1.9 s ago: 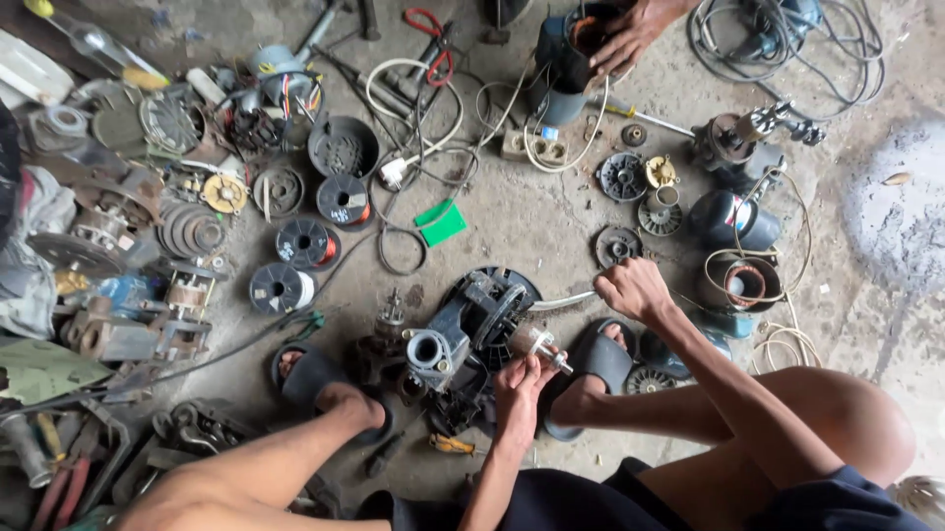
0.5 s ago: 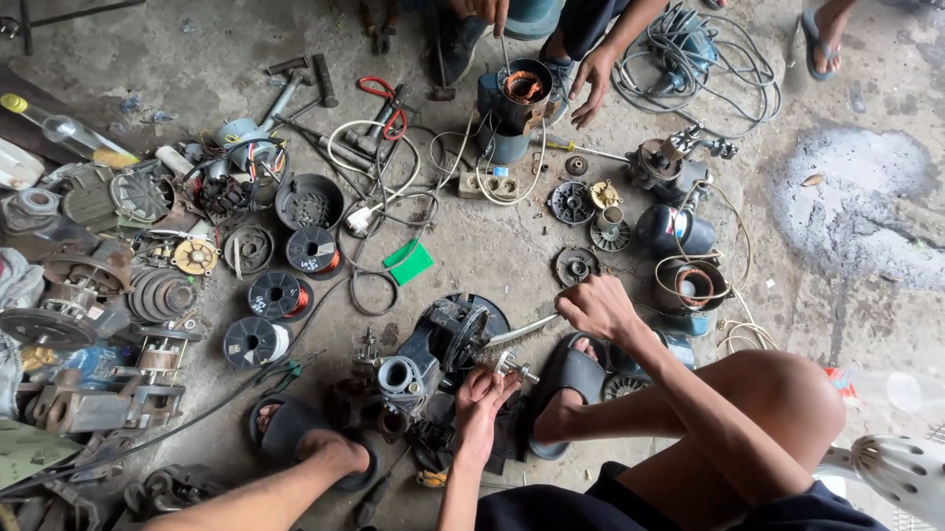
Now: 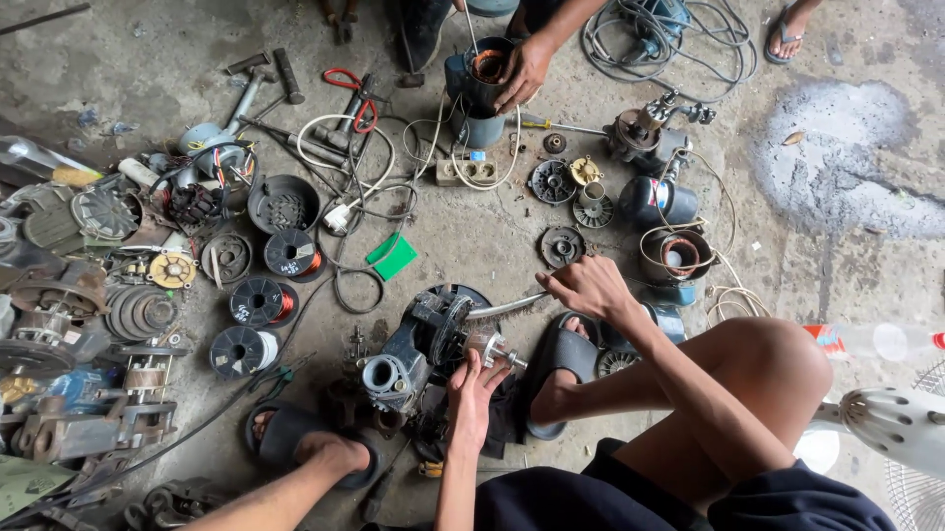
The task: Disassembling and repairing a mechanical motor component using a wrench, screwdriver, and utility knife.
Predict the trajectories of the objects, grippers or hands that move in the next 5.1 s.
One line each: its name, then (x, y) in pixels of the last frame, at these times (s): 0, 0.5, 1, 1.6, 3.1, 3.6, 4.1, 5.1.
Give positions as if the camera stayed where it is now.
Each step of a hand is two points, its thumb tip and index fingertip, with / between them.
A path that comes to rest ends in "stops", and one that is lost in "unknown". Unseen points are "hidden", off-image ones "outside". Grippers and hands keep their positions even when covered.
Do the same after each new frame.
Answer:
wire brush with yellow handle: (529, 301) (535, 300) (537, 294) (531, 296) (523, 305) (535, 268) (527, 299) (510, 312)
left hand: (473, 355)/(493, 359) (469, 351)/(485, 350) (461, 349)/(485, 347) (468, 345)/(481, 344) (464, 353)/(479, 354) (461, 358)/(478, 360) (465, 359)/(475, 359) (492, 371)/(488, 361)
right hand: (541, 276)/(575, 297) (547, 312)/(581, 327) (544, 308)/(575, 319) (550, 307)/(564, 309) (590, 312)/(556, 326) (567, 279)/(557, 263) (554, 298)/(541, 280) (507, 285)/(535, 289)

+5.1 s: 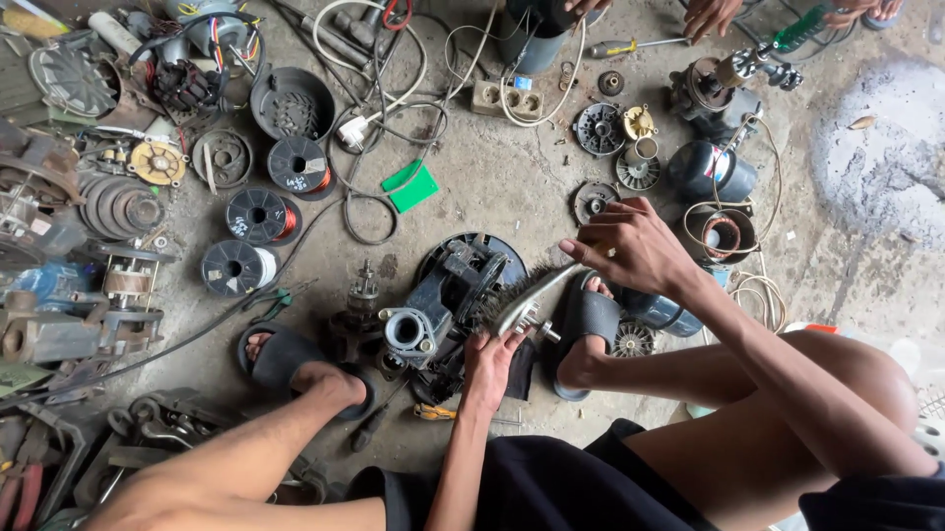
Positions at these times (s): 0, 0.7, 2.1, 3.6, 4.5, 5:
wire brush with yellow handle: (558, 277) (585, 260) (564, 286) (581, 245) (578, 251) (588, 247)
left hand: (508, 327)/(506, 316) (514, 330)/(507, 335) (515, 320)/(510, 333) (513, 318)/(519, 320) (510, 317)/(516, 317) (504, 320)/(512, 329)
right hand: (564, 247)/(591, 256) (622, 224)/(647, 246) (584, 256)/(616, 270) (605, 223)/(637, 235) (606, 225)/(635, 239) (620, 215)/(638, 230)

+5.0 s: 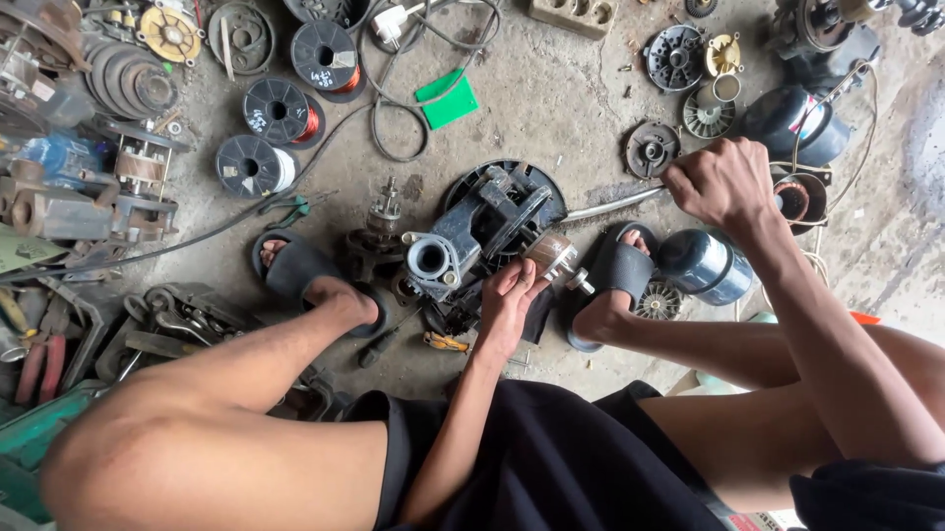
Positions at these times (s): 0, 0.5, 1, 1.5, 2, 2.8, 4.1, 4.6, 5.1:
wire brush with yellow handle: (635, 199) (627, 202) (626, 209) (628, 196) (604, 218) (629, 204) (615, 211) (590, 226) (588, 235)
left hand: (533, 267)/(539, 277) (543, 273)/(538, 282) (545, 268)/(546, 257) (548, 270)/(544, 258) (549, 261)/(546, 253) (526, 246)/(548, 236) (532, 241)/(559, 231) (575, 246)/(558, 234) (540, 246)/(548, 235)
right hand: (682, 168)/(696, 188) (673, 166)/(701, 198) (662, 185)/(695, 207) (664, 174)/(693, 193) (644, 187)/(671, 207) (660, 181)/(681, 206) (647, 184)/(675, 205) (624, 198)/(652, 216) (628, 205)/(656, 221)

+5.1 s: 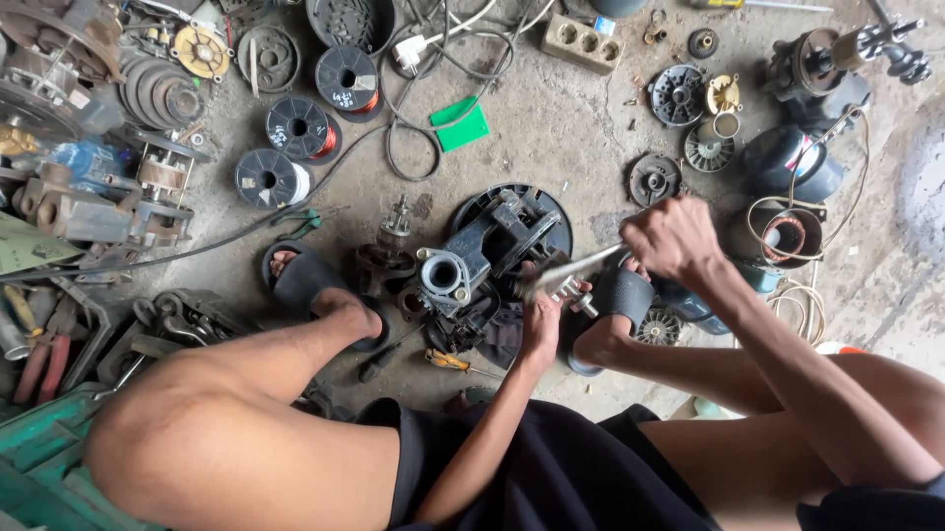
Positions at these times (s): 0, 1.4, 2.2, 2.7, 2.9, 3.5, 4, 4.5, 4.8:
wire brush with yellow handle: (594, 260) (590, 232) (580, 229) (579, 241) (589, 240) (581, 248) (707, 239) (653, 287) (635, 289)
metal motor rotor with shaft: (564, 282) (535, 276) (535, 263) (540, 255) (539, 262) (550, 261) (544, 258) (541, 262) (533, 268)
left hand: (548, 267)/(556, 258) (502, 265)/(551, 272) (509, 254)/(540, 258) (528, 263)/(534, 251) (528, 266)/(535, 259) (527, 266)/(537, 264) (522, 267)/(525, 277) (520, 273)/(521, 280) (512, 264)/(529, 264)
right hand: (632, 232)/(658, 247) (633, 210)/(657, 237) (620, 201)/(646, 229) (614, 214)/(641, 235) (629, 211)/(656, 233) (614, 216)/(658, 245) (728, 291)/(737, 233) (653, 307)/(667, 276) (617, 302)/(617, 280)

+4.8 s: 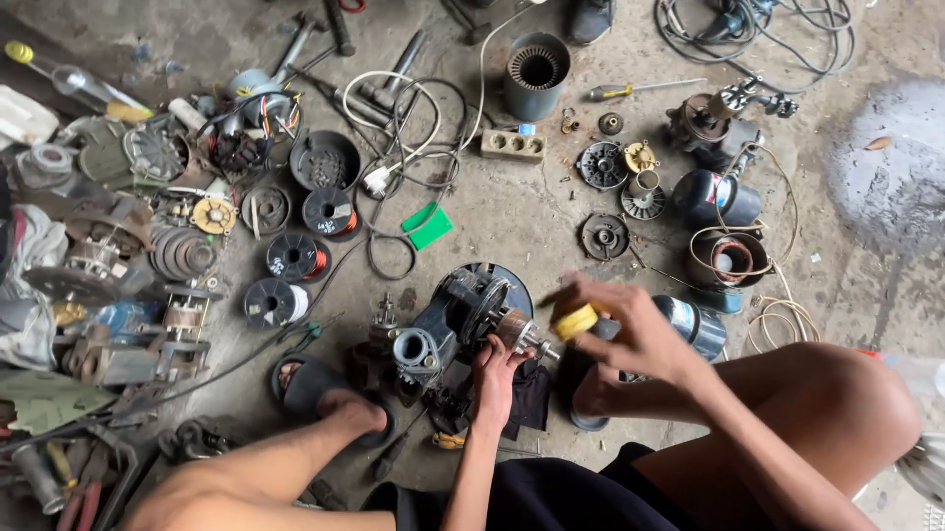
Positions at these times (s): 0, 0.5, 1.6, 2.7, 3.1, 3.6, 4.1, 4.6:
wire brush with yellow handle: (569, 324) (498, 347) (543, 326) (519, 304) (538, 317) (524, 314) (519, 308) (532, 287)
left hand: (496, 332)/(512, 329) (503, 361)/(515, 366) (507, 330)/(510, 331) (507, 325)/(524, 328) (517, 330)/(514, 331) (527, 332)/(521, 336) (524, 349)/(523, 341) (527, 331)/(520, 334)
right hand: (556, 338)/(554, 320) (474, 455)/(482, 384) (522, 336)/(535, 339) (506, 338)/(520, 335) (524, 340)/(538, 340) (503, 358)/(531, 357) (512, 368)/(510, 343) (505, 287)/(520, 308)

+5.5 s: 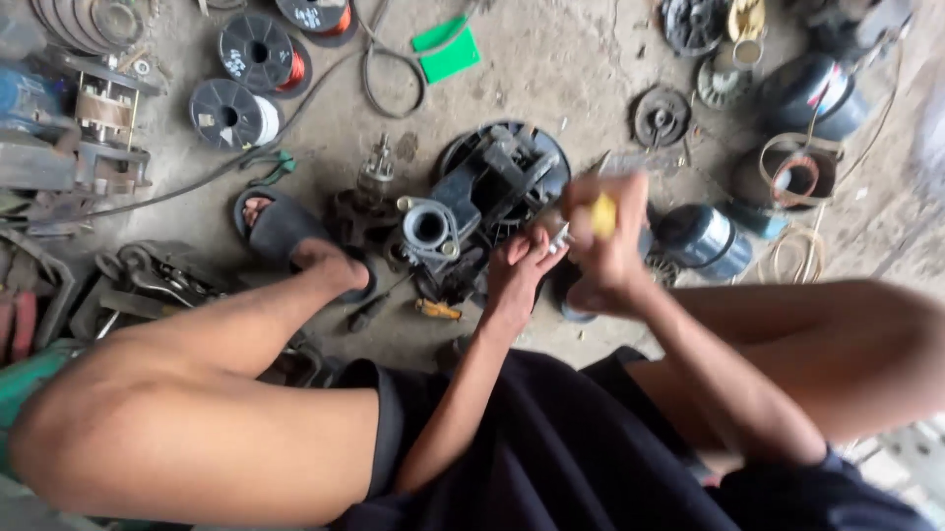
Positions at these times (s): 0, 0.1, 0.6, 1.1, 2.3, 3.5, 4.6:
wire brush with yellow handle: (596, 214) (606, 184) (614, 222) (618, 212) (652, 207) (617, 223) (635, 206)
left hand: (547, 234)/(544, 248) (547, 236)/(542, 248) (545, 234)/(537, 250) (538, 242)/(532, 252) (548, 241)/(550, 246) (537, 245)/(533, 253) (531, 243)/(526, 244)
right hand: (569, 230)/(579, 229) (616, 153)/(589, 204) (590, 235)/(576, 227) (598, 215)/(588, 230) (653, 192)/(634, 227) (583, 217)/(589, 255) (646, 182)/(629, 216)

